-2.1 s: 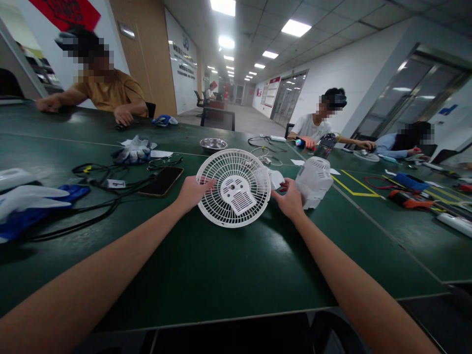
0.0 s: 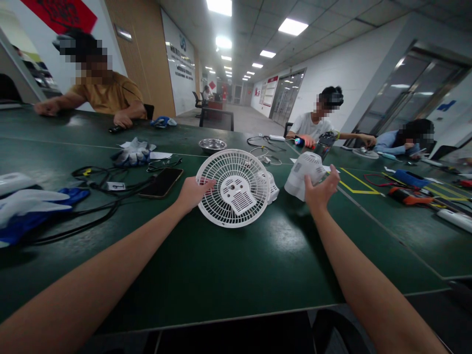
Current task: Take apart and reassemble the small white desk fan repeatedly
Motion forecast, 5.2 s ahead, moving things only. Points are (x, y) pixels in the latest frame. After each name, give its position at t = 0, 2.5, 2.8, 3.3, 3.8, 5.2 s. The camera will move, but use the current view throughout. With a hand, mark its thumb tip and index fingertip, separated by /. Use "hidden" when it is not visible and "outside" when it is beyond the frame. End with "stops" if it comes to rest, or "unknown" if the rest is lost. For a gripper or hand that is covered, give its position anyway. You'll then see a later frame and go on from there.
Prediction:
white round fan grille with motor: (233, 189) (245, 188) (233, 199) (229, 202) (230, 204) (230, 216)
white vented motor cover: (270, 188) (270, 188) (270, 188) (269, 184) (272, 180) (243, 188)
left hand: (216, 181)/(214, 183) (207, 168)/(212, 178) (206, 165)/(222, 177) (210, 180)/(214, 181) (213, 182)/(214, 186) (234, 204)/(229, 188)
right hand: (305, 177)/(327, 166) (262, 186)/(264, 178) (252, 202)/(267, 172) (271, 189)/(275, 174) (276, 184)/(280, 176) (249, 204)/(255, 176)

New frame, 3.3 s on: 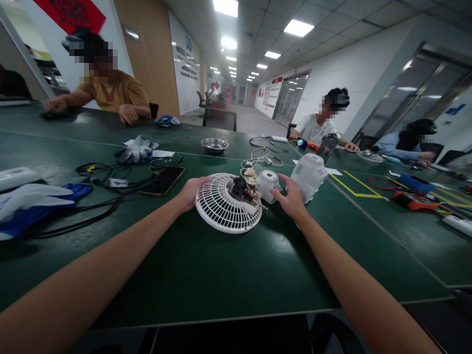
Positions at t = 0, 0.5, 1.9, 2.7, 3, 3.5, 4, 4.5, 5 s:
white round fan grille with motor: (229, 202) (230, 204) (229, 216) (228, 222) (228, 223) (228, 222) (228, 222) (231, 218) (231, 226)
white vented motor cover: (269, 185) (272, 181) (244, 188) (245, 192) (245, 193) (245, 192) (245, 191) (246, 192) (242, 196)
left hand: (211, 179)/(215, 181) (214, 182)/(215, 185) (233, 204)/(229, 188) (233, 208)/(232, 191) (231, 207)/(232, 193) (233, 208)/(234, 194) (231, 207)/(234, 193) (230, 205)/(235, 181) (237, 224)/(233, 167)
right hand: (271, 190)/(276, 175) (276, 185)/(281, 177) (249, 204)/(255, 176) (247, 209)/(254, 178) (247, 209)/(252, 178) (245, 210)/(253, 178) (245, 208)/(253, 177) (246, 208)/(256, 175) (249, 218)/(254, 177)

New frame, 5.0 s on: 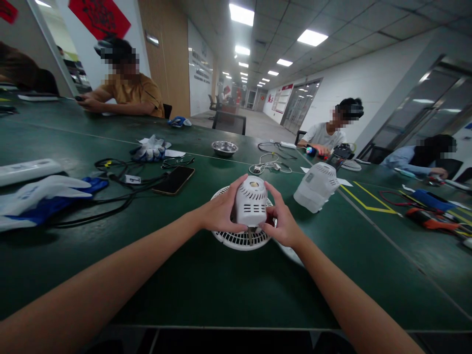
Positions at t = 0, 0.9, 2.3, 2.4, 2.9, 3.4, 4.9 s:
white round fan grille with motor: (240, 232) (240, 232) (255, 193) (254, 193) (250, 196) stops
white vented motor cover: (251, 202) (253, 205) (276, 184) (267, 191) hidden hidden (295, 195)
left hand: (246, 230)/(246, 173) (246, 231)/(251, 183) (228, 181)/(231, 181) (231, 184)/(233, 185) (234, 190)/(232, 189) stops
right hand: (258, 225)/(266, 184) (257, 224)/(262, 187) (278, 194)/(268, 189) (276, 196)/(264, 196) (270, 197)/(261, 200) (270, 197)/(261, 200) (291, 201)/(298, 188)

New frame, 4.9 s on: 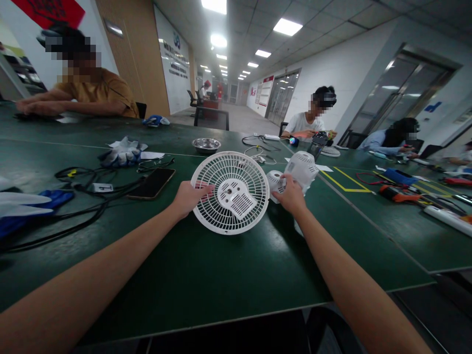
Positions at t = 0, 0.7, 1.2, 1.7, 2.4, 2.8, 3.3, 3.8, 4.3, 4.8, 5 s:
white vented motor cover: hidden hidden hidden hidden (308, 157) (309, 157) (309, 158) (312, 158) (313, 158) (303, 150) (269, 170)
stack of white plastic motor covers: (301, 171) (297, 169) (302, 166) (282, 164) (300, 172) (301, 173) (301, 174) (303, 175) (299, 180) stops
right hand: (275, 191)/(280, 178) (288, 186)/(307, 172) (292, 182)/(308, 177) (276, 184)/(290, 175) (294, 182)/(310, 177) (300, 173)/(321, 167) (304, 173)/(321, 167) (306, 172)/(324, 165) (307, 171)/(327, 167) (297, 172)/(324, 158) (271, 182)/(284, 167)

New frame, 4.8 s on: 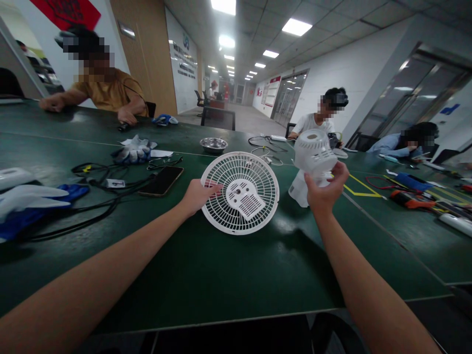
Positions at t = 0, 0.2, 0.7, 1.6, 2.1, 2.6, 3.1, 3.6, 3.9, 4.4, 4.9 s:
white round fan grille with motor: (240, 193) (239, 193) (240, 193) (238, 191) (237, 195) (230, 207) stops
white vented motor cover: (314, 152) (279, 171) (270, 183) (270, 180) stops
left hand: (222, 186)/(220, 186) (222, 186)/(220, 187) (222, 186)/(220, 188) (220, 186)/(220, 187) (202, 170)/(217, 181) (216, 185)/(222, 186) stops
right hand: (306, 174)/(335, 161) (279, 183)/(293, 169) (270, 192)/(280, 185) (258, 190)/(247, 197) (259, 194)/(267, 197) (261, 195)/(265, 187) (267, 193)/(276, 174) (281, 181)/(274, 183) stops

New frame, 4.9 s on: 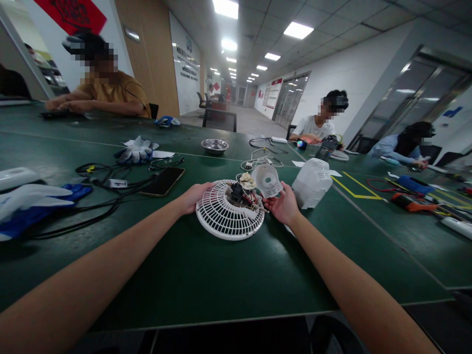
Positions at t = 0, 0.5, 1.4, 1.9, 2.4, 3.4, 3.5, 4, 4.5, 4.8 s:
white round fan grille with motor: (230, 208) (230, 208) (230, 208) (230, 208) (230, 210) (233, 209) (234, 209) (234, 211) (232, 219) (233, 219)
white vented motor cover: (267, 181) (266, 181) (266, 181) (265, 182) (266, 184) (270, 183) (269, 179) (268, 175) (247, 187) (246, 192)
left hand: (216, 186)/(220, 188) (216, 186)/(221, 187) (216, 186)/(220, 188) (216, 185)/(220, 187) (216, 186)/(219, 188) (226, 186)/(226, 182) (231, 188)/(232, 184) (227, 196)/(231, 187) (225, 194)/(230, 184) (225, 201)/(231, 183)
right hand: (281, 183)/(272, 185) (280, 182)/(272, 186) (279, 183)/(270, 186) (278, 183)/(269, 186) (279, 184)/(269, 187) (280, 185)/(273, 186) (280, 184)/(273, 185) (277, 182)/(280, 176) (253, 201)/(263, 179) (253, 205)/(260, 182)

